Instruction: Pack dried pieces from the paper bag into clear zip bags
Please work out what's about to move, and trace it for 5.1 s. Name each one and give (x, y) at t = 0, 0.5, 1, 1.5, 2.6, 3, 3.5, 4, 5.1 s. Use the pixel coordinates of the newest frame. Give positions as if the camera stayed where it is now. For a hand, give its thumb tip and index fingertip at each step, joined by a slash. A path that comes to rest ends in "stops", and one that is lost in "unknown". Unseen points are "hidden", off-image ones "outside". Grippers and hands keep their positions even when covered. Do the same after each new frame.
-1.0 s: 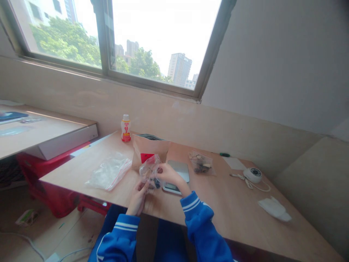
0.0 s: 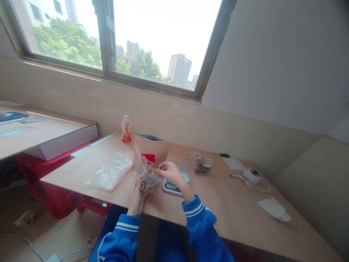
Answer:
clear zip bag: (148, 177) (146, 177) (146, 176) (146, 173) (145, 170) (143, 169) (140, 171) (140, 171) (148, 182)
yellowish dried piece: (154, 172) (153, 137) hidden hidden hidden hidden hidden hidden hidden
bunch of dark dried pieces: (147, 185) (147, 185) (147, 184) (151, 179) (158, 168) (158, 134) (151, 139) hidden hidden
left hand: (143, 176)/(147, 172) (144, 178)/(146, 173) (143, 177)/(146, 174) (152, 183)/(148, 171) (145, 178)/(145, 173) (144, 178)/(143, 173) (140, 179)/(140, 173) stops
right hand: (156, 171)/(157, 171) (155, 139)/(154, 139) (153, 140)/(153, 131) (157, 169)/(150, 172) (158, 167)/(154, 163) (160, 134)/(156, 129) (153, 139)/(150, 133) (156, 142)/(152, 141) (156, 183)/(155, 181)

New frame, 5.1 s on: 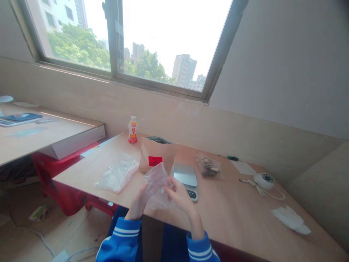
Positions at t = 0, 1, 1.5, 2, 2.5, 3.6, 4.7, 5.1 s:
clear zip bag: (157, 186) (163, 196) (163, 203) (168, 189) (122, 170) stops
clear zip bag: (210, 168) (210, 168) (210, 168) (210, 168) (210, 168) (216, 191) (177, 203) (168, 194)
left hand: (149, 180)/(158, 174) (153, 184)/(151, 185) (146, 179)/(147, 176) (161, 192)/(161, 186) (109, 170)/(109, 164) (165, 187)/(166, 187) (175, 197)/(174, 202) (177, 196)/(171, 204)
right hand: (164, 187)/(162, 184) (176, 195)/(173, 197) (176, 198)/(172, 200) (179, 191)/(176, 190) (192, 190)/(187, 190) (225, 193)/(224, 194) (205, 207)/(194, 207) (173, 203)/(171, 201)

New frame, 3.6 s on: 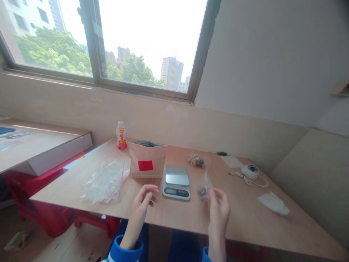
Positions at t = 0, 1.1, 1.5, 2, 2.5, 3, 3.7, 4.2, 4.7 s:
clear zip bag: (204, 187) (167, 206) (158, 197) (158, 194) (177, 196) (178, 199) (162, 191) (152, 188) (150, 189)
left hand: (154, 191)/(156, 190) (164, 199)/(164, 204) (166, 198)/(161, 207) (166, 197)/(164, 208) (167, 201)/(162, 216) unknown
right hand: (213, 188)/(213, 189) (192, 204)/(183, 205) (163, 205)/(162, 203) (165, 205)/(164, 211) (194, 194)/(194, 196) (194, 190)/(192, 190) (164, 194)/(163, 179) (154, 186)/(156, 176) unknown

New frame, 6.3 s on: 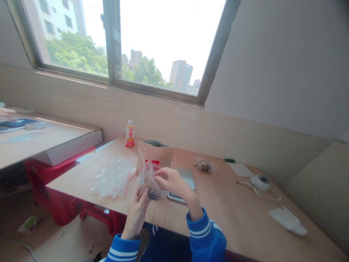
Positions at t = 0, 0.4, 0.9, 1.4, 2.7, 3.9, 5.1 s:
clear zip bag: (150, 183) (151, 184) (150, 184) (150, 182) (149, 183) (152, 180) (142, 179)
brown dried piece: hidden (159, 181) (165, 143) hidden hidden hidden hidden
bunch of dark dried pieces: hidden hidden (148, 197) (148, 195) (146, 195) (147, 193) (153, 149)
left hand: (149, 188)/(147, 181) (149, 188)/(146, 180) (143, 186)/(143, 181) (136, 187)/(139, 181) (138, 185)/(142, 180) (148, 191)/(140, 175) (134, 187)/(128, 176)
right hand: (158, 179)/(153, 179) (156, 186)/(149, 186) (166, 146)/(167, 136) (164, 152)/(157, 150) (157, 175)/(154, 175) (147, 190)/(144, 184) (157, 148)/(154, 145)

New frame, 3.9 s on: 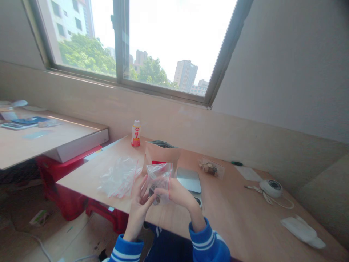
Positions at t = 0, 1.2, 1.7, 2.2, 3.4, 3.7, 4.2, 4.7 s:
clear zip bag: (159, 182) (149, 180) (150, 181) (158, 191) (121, 176) stops
clear zip bag: (212, 169) (212, 169) (212, 169) (212, 169) (212, 169) (212, 169) (212, 168) (221, 168)
bunch of dark dried pieces: (154, 194) (160, 149) hidden hidden hidden hidden hidden hidden
left hand: (156, 193)/(147, 176) (141, 188)/(135, 176) (143, 189)/(138, 177) (150, 190)/(152, 181) (115, 174)/(109, 168) (114, 169)/(103, 162) (136, 189)/(140, 188) (129, 190)/(132, 189)
right hand: (155, 192)/(151, 185) (164, 149)/(161, 146) (175, 150)/(169, 149) (162, 189)/(161, 186) (181, 206)/(174, 207) (198, 183)/(194, 180) (201, 174)/(200, 167) (221, 173)/(220, 167)

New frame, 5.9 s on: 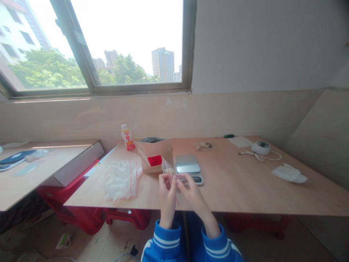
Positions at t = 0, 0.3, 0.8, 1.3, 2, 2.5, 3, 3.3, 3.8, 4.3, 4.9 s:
clear zip bag: (170, 175) (168, 173) (170, 175) (188, 179) (186, 183) (173, 179) (173, 181) (174, 182) (172, 182) (168, 184) (163, 185)
brown and cream dried pieces: hidden hidden hidden hidden hidden hidden hidden hidden hidden (174, 181) (171, 143)
left hand: (175, 177)/(171, 180) (174, 178)/(176, 182) (178, 180)/(178, 185) (180, 185)/(180, 195) (178, 183)/(179, 176) (173, 181)/(170, 176) (171, 181)/(172, 176) (173, 183)/(173, 177) (170, 181)/(171, 179) (164, 180)/(166, 179) (157, 181)/(160, 179)
right hand: (178, 180)/(176, 177) (176, 180)/(176, 176) (179, 181)/(175, 182) (202, 173)/(200, 175) (195, 174)/(195, 170) (182, 181)/(175, 177) (175, 182)/(172, 172) (176, 181)/(174, 176) (178, 180)/(174, 180) (179, 181)/(175, 182) (174, 143)/(172, 142)

